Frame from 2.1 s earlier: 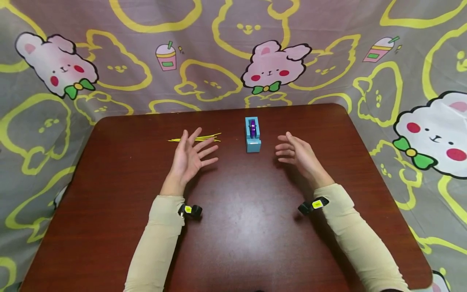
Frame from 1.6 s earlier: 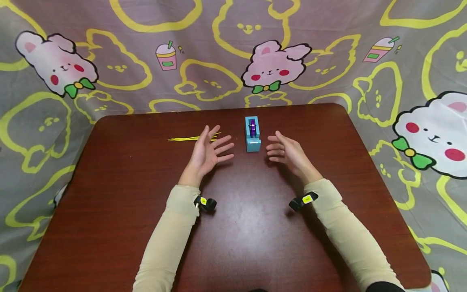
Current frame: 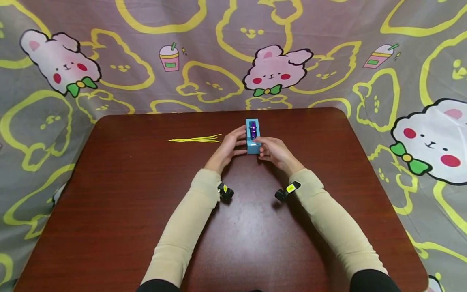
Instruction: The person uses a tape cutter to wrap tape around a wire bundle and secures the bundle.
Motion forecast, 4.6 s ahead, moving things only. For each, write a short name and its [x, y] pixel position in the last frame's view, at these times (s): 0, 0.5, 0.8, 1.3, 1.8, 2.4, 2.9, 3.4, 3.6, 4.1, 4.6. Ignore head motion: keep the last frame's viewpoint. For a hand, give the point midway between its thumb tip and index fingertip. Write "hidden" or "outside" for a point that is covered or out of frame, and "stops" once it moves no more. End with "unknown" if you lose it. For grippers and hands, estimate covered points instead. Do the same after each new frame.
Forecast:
right hand: [255, 139] [254, 139] [254, 137] [254, 135] [253, 134] [253, 133] [253, 130] [254, 131] [254, 133] stops

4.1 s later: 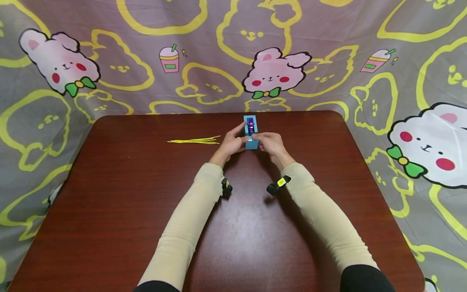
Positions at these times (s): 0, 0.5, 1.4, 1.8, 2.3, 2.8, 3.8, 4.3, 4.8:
right hand: [253, 137] [252, 139] [253, 141] [252, 141] [253, 144] [252, 146] [252, 150] [252, 153] [253, 156]

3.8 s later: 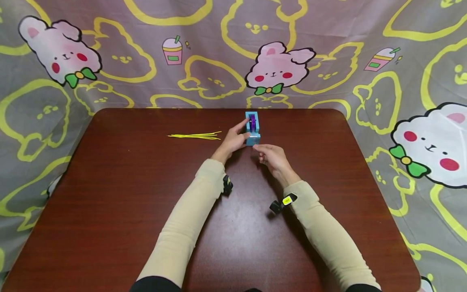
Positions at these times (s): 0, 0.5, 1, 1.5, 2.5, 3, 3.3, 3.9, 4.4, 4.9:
clear tape strip: [254, 142] [254, 143] [254, 145] [255, 146] [255, 150] [255, 152] [254, 153] [254, 154] stops
right hand: [254, 147] [254, 150] [254, 152] [256, 155] [255, 162] [256, 165] [255, 167] [255, 172] [256, 175] [256, 179]

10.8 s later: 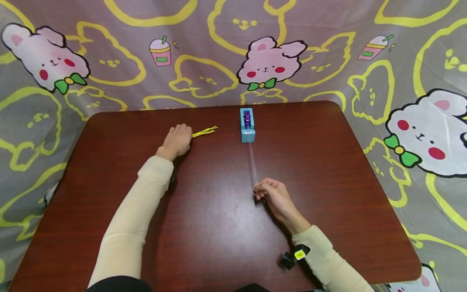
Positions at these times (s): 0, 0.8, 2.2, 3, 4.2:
yellow wire bundle: [191, 136] [191, 140] [217, 157] [241, 167] [248, 180]
left hand: [187, 137] [192, 140] [218, 158] [242, 169] [249, 182]

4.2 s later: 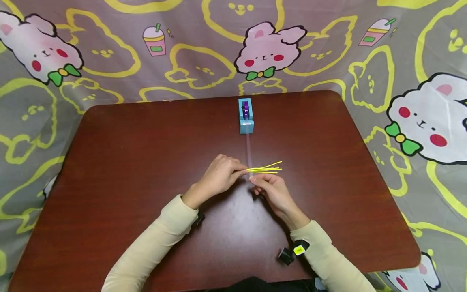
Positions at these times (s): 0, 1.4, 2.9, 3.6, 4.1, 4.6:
right hand: [250, 181] [252, 172] [261, 166] [257, 174] stops

